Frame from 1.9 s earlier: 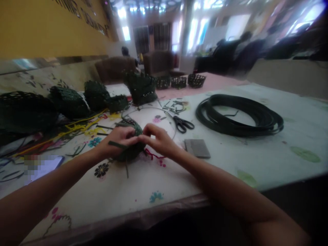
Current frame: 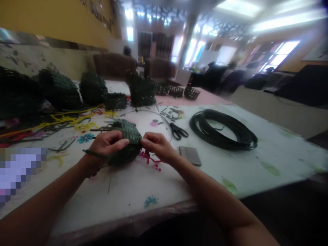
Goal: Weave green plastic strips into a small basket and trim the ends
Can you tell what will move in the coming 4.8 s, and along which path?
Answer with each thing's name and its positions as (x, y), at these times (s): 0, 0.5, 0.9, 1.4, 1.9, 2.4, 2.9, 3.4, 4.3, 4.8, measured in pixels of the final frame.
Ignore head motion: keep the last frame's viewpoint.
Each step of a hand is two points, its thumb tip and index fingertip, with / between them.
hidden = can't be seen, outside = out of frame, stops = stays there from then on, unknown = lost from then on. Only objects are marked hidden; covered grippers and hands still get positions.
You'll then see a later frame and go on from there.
small green woven basket with loose strip ends: (125, 142) (110, 136) (101, 132) (91, 127) (92, 129) (104, 130) (114, 136) (114, 136) (115, 136) (122, 134)
black-handled scissors: (175, 129) (175, 129) (172, 128) (165, 127) (155, 126) (135, 144) (138, 143) (137, 141) (138, 141) (156, 130)
right hand: (141, 138)/(146, 145) (178, 130)/(179, 126) (176, 135)/(176, 132) unknown

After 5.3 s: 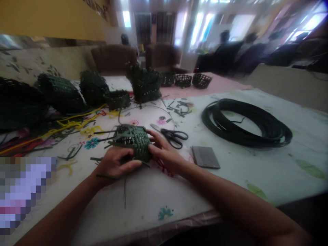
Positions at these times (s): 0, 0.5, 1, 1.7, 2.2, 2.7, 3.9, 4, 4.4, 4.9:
left hand: (140, 159)/(130, 165) (138, 160)/(137, 158) (139, 163)/(131, 162) (135, 154)/(127, 156) (135, 150)/(127, 151) (134, 147)/(126, 149) (139, 149)/(130, 151) stops
right hand: (146, 146)/(143, 131) (143, 149)/(147, 135) (143, 148)/(147, 135) (145, 145)/(148, 136) (145, 143)/(149, 135) (145, 142)/(149, 134) (152, 142)/(147, 138) (151, 145)/(142, 148) (146, 144)/(145, 150) (145, 145)/(148, 150)

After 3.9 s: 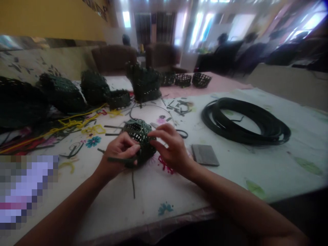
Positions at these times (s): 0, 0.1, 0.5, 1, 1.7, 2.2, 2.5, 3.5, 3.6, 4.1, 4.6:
small green woven basket with loose strip ends: (138, 141) (137, 141) (138, 141) (136, 142) (132, 141) (130, 141) (130, 141) (130, 142) (130, 142) (126, 145) (125, 146)
left hand: (140, 146)/(131, 148) (141, 147)/(132, 149) (141, 147)/(131, 148) (141, 145)/(132, 147) (139, 144)/(137, 137) (136, 144)/(135, 142) (136, 143)/(135, 144) (136, 143)/(135, 144) (136, 143)/(135, 144) (143, 149)/(142, 151) (147, 153)/(147, 154)
right hand: (152, 140)/(148, 136) (151, 142)/(143, 145) (146, 141)/(145, 147) (146, 142)/(148, 147) (146, 131)/(143, 131) (142, 142)/(140, 126) (142, 142)/(140, 127) (139, 146)/(139, 128) (139, 146)/(139, 129) (147, 147)/(147, 152) (152, 148)/(150, 152)

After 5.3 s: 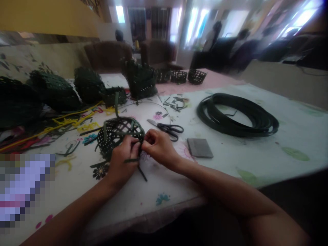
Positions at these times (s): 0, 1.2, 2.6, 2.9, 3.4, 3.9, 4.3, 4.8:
small green woven basket with loose strip ends: (121, 139) (130, 138) (131, 139) (131, 138) (131, 139) stops
left hand: (139, 143)/(139, 143) (131, 140)/(129, 144) (131, 141)/(129, 148) (132, 142)/(130, 144) (134, 143)/(131, 150) (134, 144)/(130, 147) (135, 141)/(126, 149) (131, 147)/(128, 149)
right hand: (145, 143)/(147, 144) (140, 140)/(137, 121) (140, 141)/(138, 123) (141, 141)/(139, 122) (140, 142)/(139, 123) (140, 141)/(139, 123) (139, 143)/(139, 126) (139, 145)/(137, 126)

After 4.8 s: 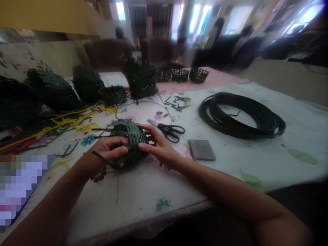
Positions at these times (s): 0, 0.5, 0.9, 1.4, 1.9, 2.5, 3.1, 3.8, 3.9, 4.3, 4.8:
small green woven basket with loose strip ends: (128, 143) (128, 143) (127, 145) (127, 145) (121, 145) (122, 148) (120, 149) (119, 149) (121, 145) (127, 138) (127, 138)
left hand: (129, 150)/(127, 151) (137, 147)/(126, 155) (131, 147)/(134, 145) (134, 147)/(128, 154) (129, 140)/(131, 146) (136, 151)/(136, 150) (134, 148)/(127, 155) (124, 142)/(129, 147) (109, 132)/(116, 132) (106, 135)/(107, 134) (122, 142)/(125, 141)
right hand: (138, 147)/(137, 128) (139, 147)/(138, 129) (138, 147)/(136, 128) (140, 144)/(136, 129) (139, 142)/(134, 129) (139, 145)/(134, 126) (135, 146)/(135, 130) (137, 143)/(137, 129) (140, 139)/(140, 127) (151, 131)/(151, 118) (149, 131)/(146, 117)

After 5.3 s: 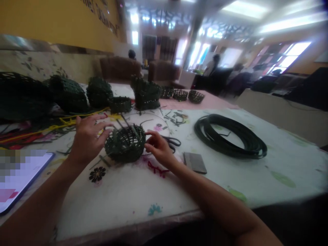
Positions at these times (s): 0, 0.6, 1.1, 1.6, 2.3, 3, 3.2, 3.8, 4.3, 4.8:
small green woven basket with loose strip ends: (126, 143) (122, 147) (125, 148) (130, 142) (133, 139) (134, 137) (135, 138) (133, 138) (134, 145) (134, 141)
left hand: (110, 127)/(111, 126) (90, 117)/(90, 111) (128, 144)/(125, 148) (133, 152)/(133, 150) (130, 149)/(128, 150) (134, 153)/(128, 151) (134, 150)/(128, 151) (121, 143)/(119, 142) (120, 144)/(121, 142) (125, 152)/(119, 146)
right hand: (144, 145)/(144, 136) (142, 150)/(138, 136) (142, 149)/(140, 140) (142, 150)/(140, 150) (143, 149)/(143, 145) (140, 151)/(145, 149) (142, 149)/(146, 149) (150, 138)/(153, 125) (146, 144)/(154, 144) (144, 150)/(151, 145)

